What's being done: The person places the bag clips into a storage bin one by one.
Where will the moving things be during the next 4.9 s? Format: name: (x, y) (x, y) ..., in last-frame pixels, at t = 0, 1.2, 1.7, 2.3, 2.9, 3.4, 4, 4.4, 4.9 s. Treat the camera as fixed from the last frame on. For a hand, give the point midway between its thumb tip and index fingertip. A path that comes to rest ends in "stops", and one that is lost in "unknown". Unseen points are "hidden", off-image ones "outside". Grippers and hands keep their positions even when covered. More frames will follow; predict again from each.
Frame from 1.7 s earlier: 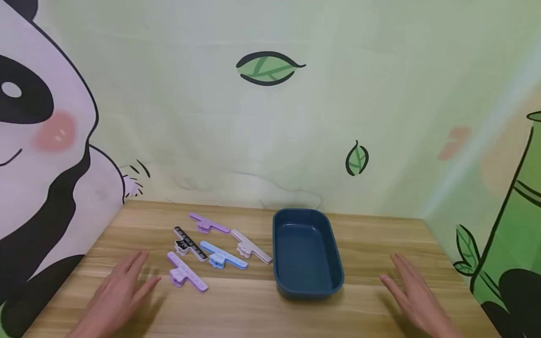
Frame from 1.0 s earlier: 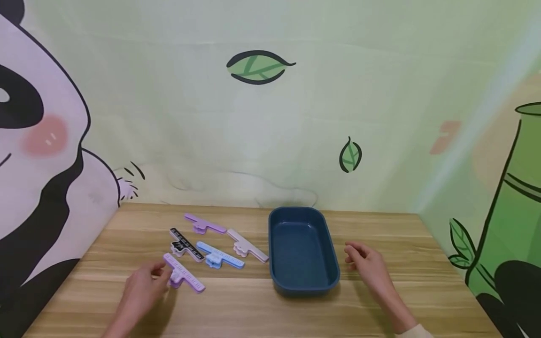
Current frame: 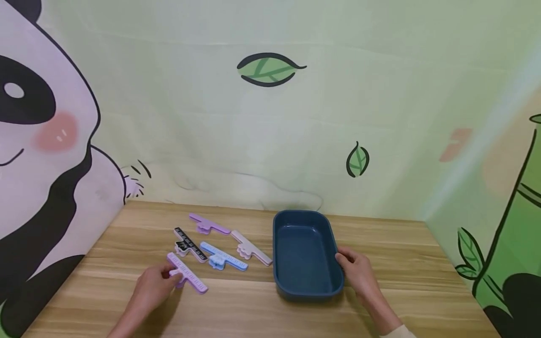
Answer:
lilac bag clip with lettering: (187, 272) (184, 270) (179, 259) (180, 244) (180, 236) (189, 237) (216, 237) (237, 238) (262, 241)
left hand: (184, 262) (182, 262) (179, 251) (178, 237) (178, 232) (187, 231) (212, 230) (232, 229) (255, 231)

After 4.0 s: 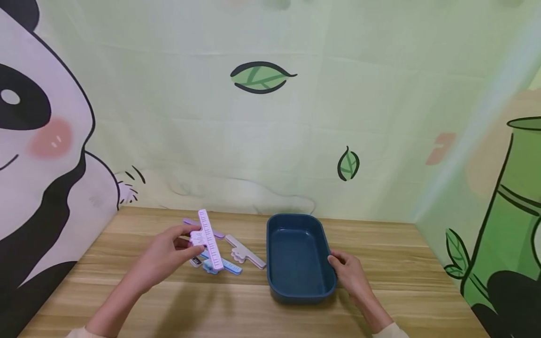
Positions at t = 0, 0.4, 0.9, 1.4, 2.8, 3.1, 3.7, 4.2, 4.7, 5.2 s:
lilac bag clip with lettering: (210, 240) (231, 241) (256, 243) (276, 244) (311, 254) (312, 257) (310, 264) stops
left hand: (206, 233) (226, 233) (249, 234) (269, 236) (303, 242) (304, 244) (306, 249) (307, 249) (309, 247) (305, 244)

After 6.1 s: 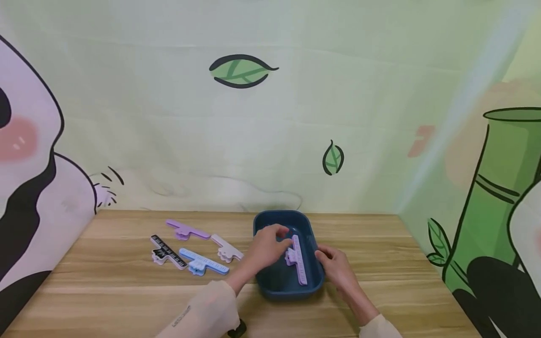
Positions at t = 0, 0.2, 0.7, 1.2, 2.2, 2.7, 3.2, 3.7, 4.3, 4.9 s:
left hand: (286, 230) (278, 228) (245, 226) (206, 224) (185, 219) (187, 219) (187, 223) (188, 229) stops

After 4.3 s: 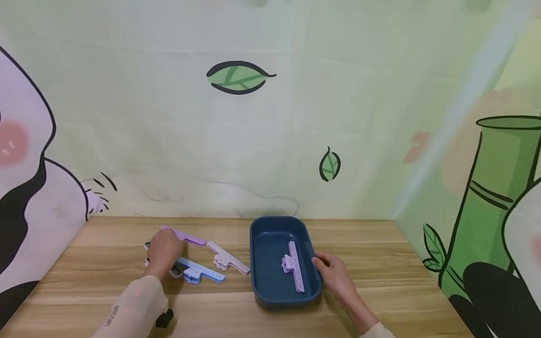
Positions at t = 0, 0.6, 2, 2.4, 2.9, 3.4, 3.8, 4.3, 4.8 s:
plain purple bag clip: (183, 236) (183, 236) (178, 223) (176, 214) (177, 202) (170, 186) (167, 180) (169, 182) (176, 185)
left hand: (184, 238) (183, 235) (177, 217) (175, 209) (176, 197) (168, 181) (165, 176) (167, 178) (174, 180)

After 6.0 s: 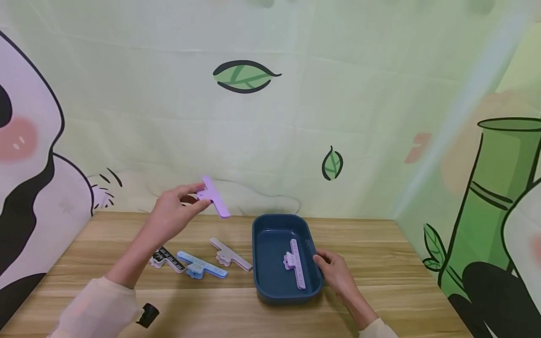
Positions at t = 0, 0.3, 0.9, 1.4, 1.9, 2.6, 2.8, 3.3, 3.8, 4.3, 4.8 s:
plain purple bag clip: (216, 197) (226, 202) (247, 209) (265, 219) (280, 229) (292, 244) (294, 249) (297, 260) (301, 265) stops
left hand: (209, 191) (219, 195) (239, 201) (256, 209) (272, 219) (284, 232) (286, 236) (290, 243) (288, 239) (278, 232) (256, 228)

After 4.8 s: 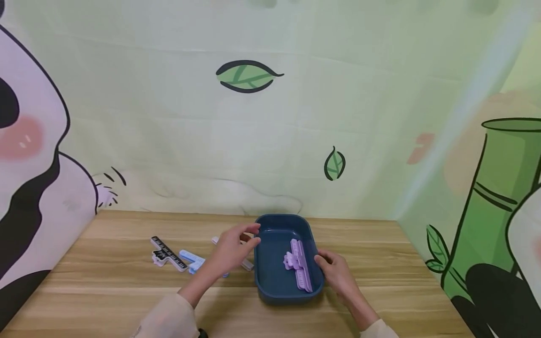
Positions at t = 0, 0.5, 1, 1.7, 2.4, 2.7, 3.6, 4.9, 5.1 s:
light blue bag clip: (201, 263) (201, 263) (201, 263) (201, 263) (201, 263) (205, 264) (205, 264) (198, 242) (196, 236)
left hand: (258, 227) (233, 227) (202, 232) (198, 243) (200, 255) (201, 257) (204, 259) (194, 235) (192, 229)

